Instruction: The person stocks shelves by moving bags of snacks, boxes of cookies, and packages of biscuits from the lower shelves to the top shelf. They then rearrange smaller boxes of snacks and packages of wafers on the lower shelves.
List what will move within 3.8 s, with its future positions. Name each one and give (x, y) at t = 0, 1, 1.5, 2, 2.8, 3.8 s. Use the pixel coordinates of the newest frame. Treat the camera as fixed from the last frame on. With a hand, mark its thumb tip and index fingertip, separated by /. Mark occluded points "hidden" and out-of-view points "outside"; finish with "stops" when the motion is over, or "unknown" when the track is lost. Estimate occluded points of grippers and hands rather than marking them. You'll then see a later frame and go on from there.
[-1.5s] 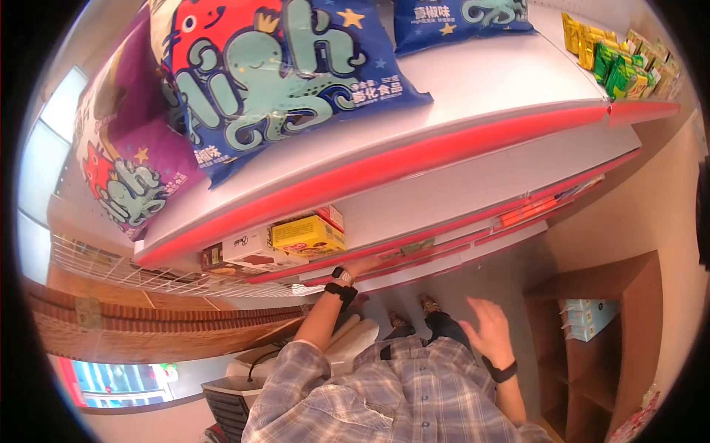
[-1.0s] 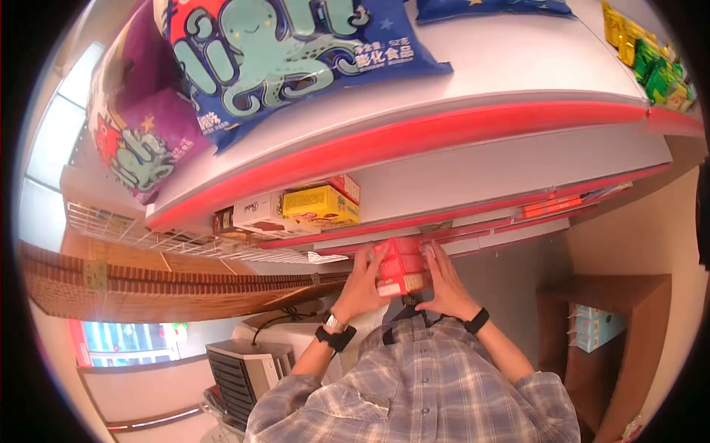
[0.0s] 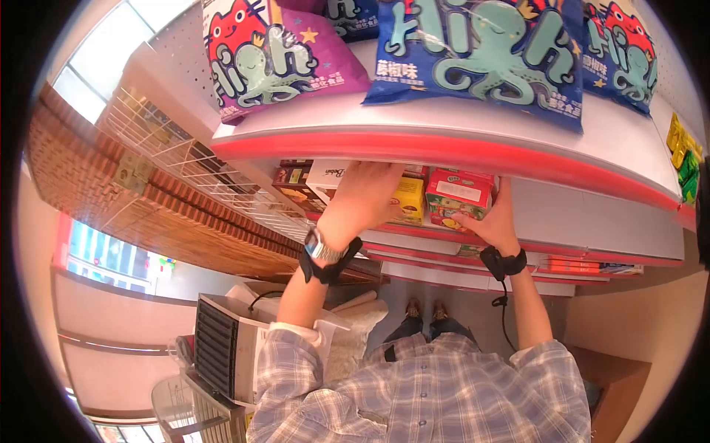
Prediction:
bunch of green snack boxes: (469, 251) hidden hidden (472, 251) (485, 314) (506, 192)
left hand: (396, 206)/(405, 157) (418, 226)/(424, 173) (436, 260)/(423, 204) (475, 313)/(445, 280) (432, 337)/(418, 323) (406, 351)/(395, 341)
right hand: (455, 215)/(491, 162) (444, 227)/(469, 177) (467, 286)/(493, 251) (476, 254)/(473, 239) (508, 336)/(494, 289) (523, 184)/(522, 142)

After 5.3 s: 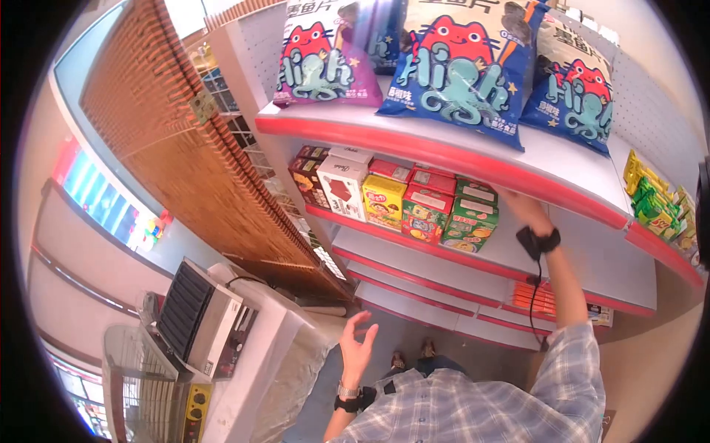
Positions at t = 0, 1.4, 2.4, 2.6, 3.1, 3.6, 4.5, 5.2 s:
bunch of flat orange boxes: (532, 298) (527, 307) (584, 267) (582, 269) (573, 270) stops
dark blue wafer boxes: (593, 313) (593, 313) (593, 313) (593, 313) (593, 313) (593, 313) (567, 315) (636, 280)
left hand: (376, 327)/(367, 312) (533, 317)/(534, 301) (602, 276)/(614, 246) (599, 286)/(611, 250) (570, 295)/(572, 250) (571, 302)/(567, 258) (551, 334)/(551, 321) (557, 327)/(558, 320)
right hand: (493, 189)/(497, 175) (570, 373)/(575, 361) (603, 291)/(617, 256) (600, 294)/(616, 258) (596, 295)/(611, 263) (600, 321)/(618, 301) (570, 322)/(571, 305) (643, 292)/(653, 259)

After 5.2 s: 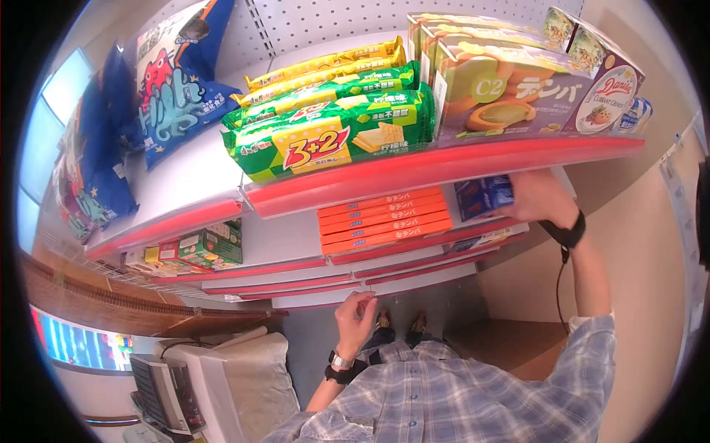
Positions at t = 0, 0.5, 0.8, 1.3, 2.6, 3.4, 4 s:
dark blue wafer boxes: (484, 196) (462, 197) (464, 198) (464, 205) (455, 190) (464, 193) (472, 195)
blue and black wafer roll boxes: (464, 245) (464, 245) (464, 245) hidden (549, 212) (513, 203) (507, 202)
left hand: (374, 301)/(370, 293) (367, 301)/(363, 292) (373, 300)/(368, 289) (384, 302)/(380, 292) (482, 212)/(500, 155) (485, 212)/(495, 148) (488, 215)/(494, 151)
right hand: (500, 211)/(493, 156) (469, 221)/(452, 166) (472, 226)/(457, 162) (451, 281)/(455, 261) (548, 231)/(556, 174) (510, 207)/(493, 157) (505, 211)/(488, 158)

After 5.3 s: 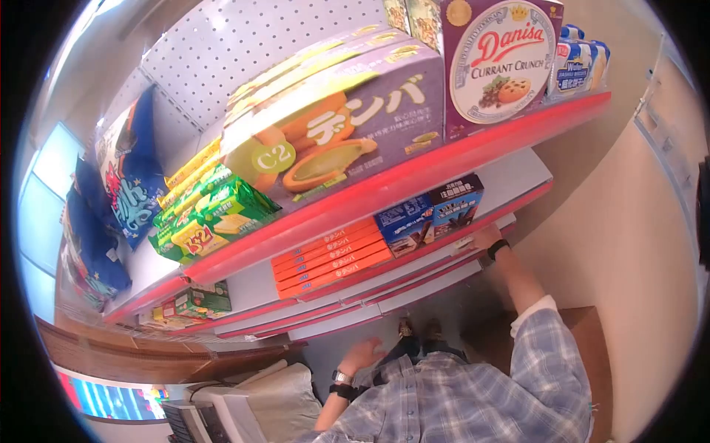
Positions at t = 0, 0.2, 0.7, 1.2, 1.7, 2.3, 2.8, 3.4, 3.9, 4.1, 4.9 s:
slim white biscuit boxes: (466, 244) (470, 252) (488, 291) (492, 182) (492, 190) (526, 165) (526, 165) hidden hidden hidden hidden
dark brown snack boxes: hidden hidden hidden hidden hidden (147, 320) (147, 320) (146, 327) (139, 344) (137, 343) (200, 340)
left hand: (386, 354)/(378, 343) (362, 356)/(354, 348) (365, 371)/(363, 371) (365, 355)/(366, 356) (364, 391)/(363, 392) (341, 410)/(343, 409) (293, 416)/(298, 415) (232, 408)/(238, 405) (203, 383)/(207, 376) (201, 377)/(202, 369) (200, 383)/(202, 377)
right hand: (469, 246)/(466, 229) (464, 239)/(462, 226) (505, 309)/(492, 252) (504, 190)/(491, 159) (502, 212)/(479, 166) (382, 334)/(391, 333) (194, 397)/(181, 386) (149, 329)/(134, 309) (145, 347)/(129, 328) (147, 348)/(130, 334) (209, 349)/(202, 330)

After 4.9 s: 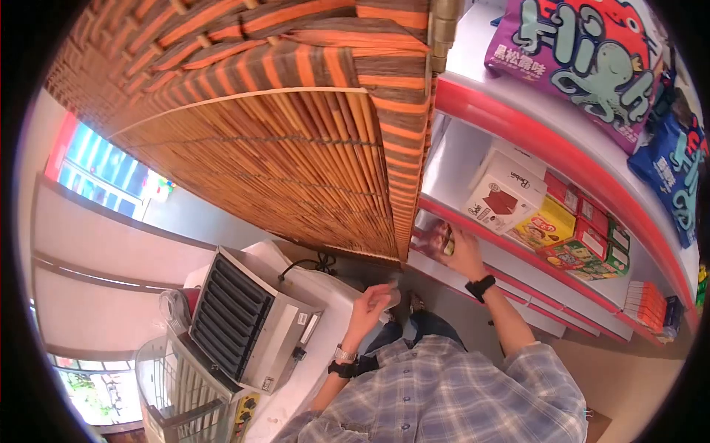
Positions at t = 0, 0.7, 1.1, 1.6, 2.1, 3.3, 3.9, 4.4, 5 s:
white chocolate cookie boxes: (506, 190) (506, 190) (506, 190) (497, 196) (496, 198) (465, 241) stops
yellow and red snack box pair: (546, 218) (546, 218) (546, 218) (546, 218) (546, 218) (546, 218) (546, 218) (537, 219) (460, 320)
left hand: (389, 298)/(388, 286) (381, 307)/(378, 296) (387, 301)/(385, 290) (405, 309)/(405, 297) (398, 316)/(398, 305) (391, 310)/(388, 300) (394, 307)/(392, 297) (405, 319)/(406, 307) (396, 312)/(397, 302)
right hand: (435, 256)/(445, 226) (430, 237)/(435, 216) (431, 313)/(424, 284) (495, 208)/(505, 132) (486, 195)/(496, 135) (461, 243)/(465, 225) (449, 305)/(448, 270) (546, 241)/(544, 180) (472, 331)/(459, 300)

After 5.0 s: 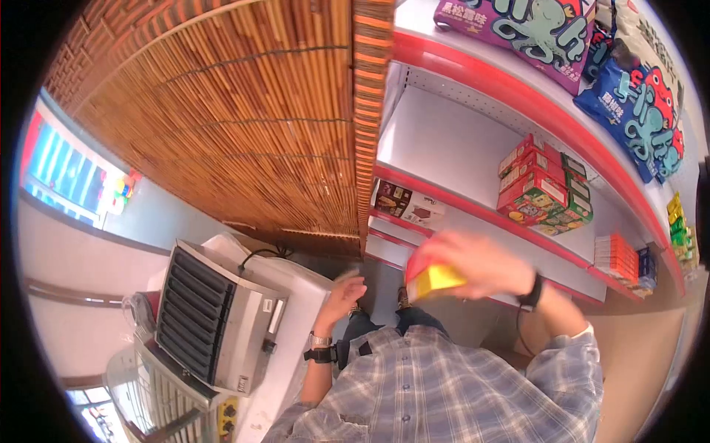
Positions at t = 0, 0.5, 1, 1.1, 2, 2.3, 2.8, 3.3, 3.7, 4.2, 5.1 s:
bunch of red snack boxes: (530, 186) (530, 186) (530, 186) (530, 186) (512, 243) (478, 287) (481, 237) (471, 233) (476, 229) (480, 227) (492, 236)
yellow and red snack box pair: (433, 275) (451, 224) stops
left hand: (363, 289)/(363, 280) (380, 278)/(374, 268) (466, 262)/(461, 239) (492, 254)/(488, 220) (503, 275)/(536, 212) (473, 308)/(492, 255) (471, 287)/(469, 252) (426, 294)/(409, 267) (404, 292)/(385, 264) (383, 294)/(367, 269) (425, 308)/(424, 277)
right hand: (448, 285)/(429, 251) (452, 227)/(449, 217) (456, 250)/(466, 221) (461, 259)/(476, 224) (509, 316)/(547, 270) (478, 314)/(495, 252) (489, 248)/(489, 232) (473, 242)/(474, 231) (500, 214)/(488, 211) (508, 222)/(497, 222) (563, 230)/(572, 162)

